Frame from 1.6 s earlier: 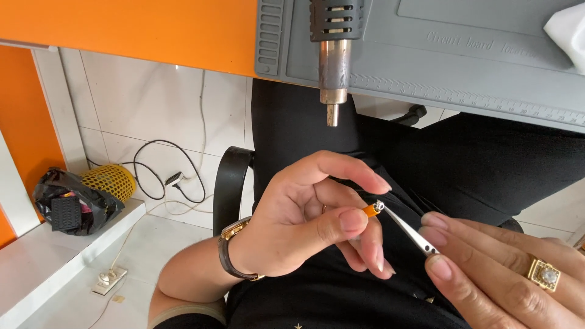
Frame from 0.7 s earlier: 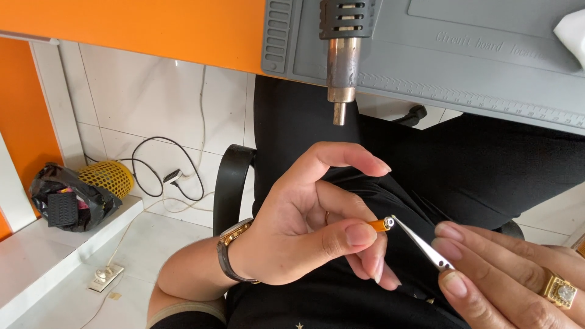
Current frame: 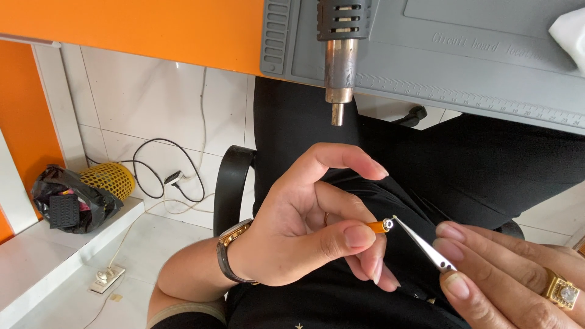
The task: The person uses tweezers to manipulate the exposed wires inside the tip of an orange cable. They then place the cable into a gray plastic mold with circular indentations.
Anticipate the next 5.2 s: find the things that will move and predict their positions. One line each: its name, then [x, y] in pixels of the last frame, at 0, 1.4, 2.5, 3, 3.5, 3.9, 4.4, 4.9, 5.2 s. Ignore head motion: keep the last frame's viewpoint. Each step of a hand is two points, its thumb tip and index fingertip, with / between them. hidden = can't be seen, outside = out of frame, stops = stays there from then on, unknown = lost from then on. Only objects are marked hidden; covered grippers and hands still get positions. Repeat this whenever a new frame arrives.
small orange cable with metal tip: [379, 227] [377, 229] [366, 222] [380, 228] [392, 245] [399, 255] [404, 275] [401, 269] [398, 257]
metal tweezers: [434, 256] hidden [523, 255] [505, 157] [520, 187] [557, 232] [472, 309] [461, 299] [478, 291]
left hand: [364, 234]/[376, 180] [368, 237]/[371, 183] [366, 226]/[370, 195] [380, 229]/[388, 220] [393, 246]/[404, 241] [394, 261]/[408, 250] [396, 265]/[412, 265] [393, 260]/[409, 258] [392, 251]/[408, 251]

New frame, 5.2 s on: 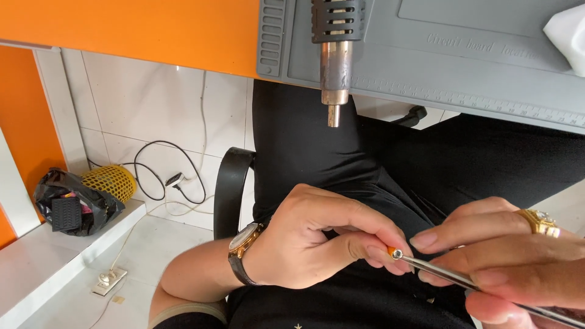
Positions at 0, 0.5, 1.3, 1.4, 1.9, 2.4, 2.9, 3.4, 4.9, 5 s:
small orange cable with metal tip: [394, 252] [396, 257] [402, 274] [403, 277] [396, 266] [400, 273] [401, 269] [403, 273] [398, 260] [400, 261]
metal tweezers: [475, 286] [490, 262] [474, 223] [474, 224] [490, 279] [474, 304] [480, 298] [497, 247] [460, 294] [460, 297]
left hand: [387, 246]/[404, 247] [389, 249]/[403, 249] [398, 263]/[408, 266] [399, 268]/[408, 269] [393, 262]/[402, 259] [392, 268]/[408, 267] [391, 259]/[408, 262] [398, 268]/[408, 267] [391, 266]/[403, 253] [392, 264]/[404, 253]
right hand: [480, 308]/[453, 283] [499, 271]/[487, 262] [472, 231]/[462, 247] [472, 232]/[458, 247] [522, 288]/[499, 276] [476, 327]/[506, 304] [500, 319]/[490, 299] [492, 258]/[476, 256] [437, 314]/[432, 318] [437, 321]/[424, 315]

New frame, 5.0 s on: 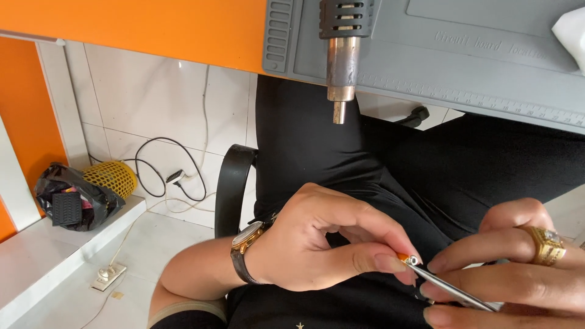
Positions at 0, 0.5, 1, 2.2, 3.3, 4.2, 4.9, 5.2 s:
small orange cable with metal tip: [408, 260] [410, 250] [412, 252] [399, 248] [395, 259] [402, 267] [399, 260] [396, 253]
metal tweezers: [466, 298] [463, 295] [458, 260] [433, 252] [422, 263] [427, 271] [428, 265] [423, 258]
left hand: [400, 263]/[411, 252] [401, 257]/[411, 248] [405, 257]/[415, 243] [396, 250]/[406, 236] [392, 259]/[400, 243] [397, 266]/[402, 249] [393, 262]/[399, 243] [387, 254]/[398, 238]
right hand: [442, 321]/[429, 314] [445, 320]/[430, 305] [472, 258]/[471, 273] [439, 242]/[444, 228] [428, 239]/[430, 235] [432, 252]/[435, 242] [429, 255]/[439, 237] [424, 241]/[439, 240]

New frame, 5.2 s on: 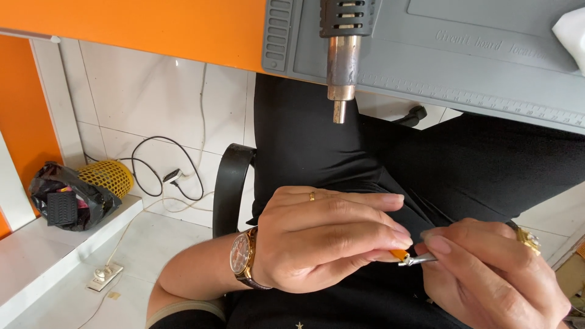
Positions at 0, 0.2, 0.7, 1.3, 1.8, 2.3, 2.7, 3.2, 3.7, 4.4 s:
small orange cable with metal tip: [399, 255] [399, 251] [401, 258] [404, 262] [386, 237] [390, 245] [403, 271] [415, 275] [415, 284] [408, 265]
metal tweezers: [424, 259] [421, 254] [419, 261] [423, 267] [472, 289] [530, 251] [532, 259] hidden hidden [571, 314]
left hand: [390, 257]/[401, 240] [392, 252]/[400, 236] [395, 257]/[401, 241] [398, 257]/[404, 242] [381, 237]/[394, 224] [387, 237]/[408, 242] [396, 258]/[413, 252] [414, 272]/[419, 257] [407, 272]/[420, 270] [406, 258]/[414, 254]
right hand: [425, 242]/[441, 241] [427, 238]/[433, 234] [431, 234]/[430, 240] [438, 239]/[433, 243] [457, 269]/[470, 257] [525, 257]/[501, 215] [536, 267]/[491, 228] [414, 275]/[432, 270] [405, 290]/[430, 283] outside/[580, 325]

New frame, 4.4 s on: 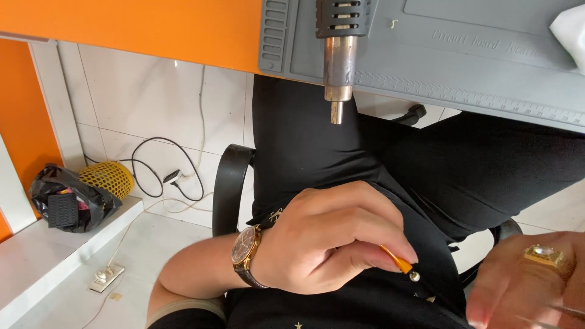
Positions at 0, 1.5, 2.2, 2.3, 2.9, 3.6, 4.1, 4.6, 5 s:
small orange cable with metal tip: [402, 264] [408, 269] [407, 282] [408, 288] [410, 302] [409, 302] [411, 293] [411, 298] [410, 300]
metal tweezers: [565, 311] [457, 304] [450, 308] [450, 310] [454, 310] [455, 312] [449, 306] stops
left hand: [400, 257]/[408, 253] [399, 263]/[407, 253] [402, 272]/[407, 261] [403, 277]/[409, 267] [401, 269]/[411, 284] [406, 289]/[409, 284] [404, 273]/[412, 278] [406, 289]/[414, 283] [403, 293]/[414, 287]
right hand: outside/[575, 322] [471, 328]/[432, 271] outside/[435, 291] outside/[437, 290] [475, 321]/[473, 325] outside/[480, 321] [455, 324]/[459, 302] [461, 322]/[460, 320] [466, 319]/[453, 325]

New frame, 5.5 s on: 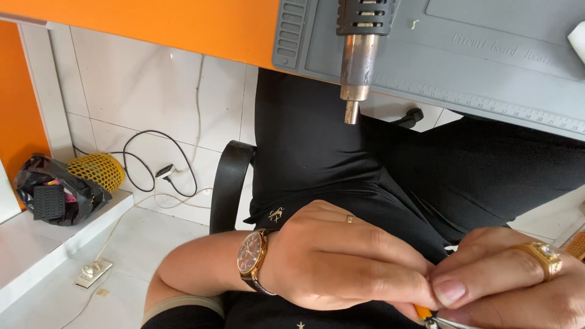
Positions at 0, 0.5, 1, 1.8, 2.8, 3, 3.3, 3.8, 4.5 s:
metal tweezers: [456, 324] [457, 321] [457, 320] [442, 325] [457, 327] [457, 326] [452, 319] [440, 311] [482, 310]
left hand: [420, 304]/[429, 297] [414, 299]/[431, 291] [409, 287]/[430, 287] [420, 307]/[435, 301] [416, 298]/[432, 300] [412, 293]/[432, 293] [411, 293]/[431, 291] [412, 290]/[428, 286] [406, 301]/[429, 300]
right hand: outside/[457, 315] outside/[455, 309] [444, 328]/[445, 303] [460, 323]/[449, 296] outside outside outside/[455, 322] outside/[450, 324] [493, 323]/[469, 321]

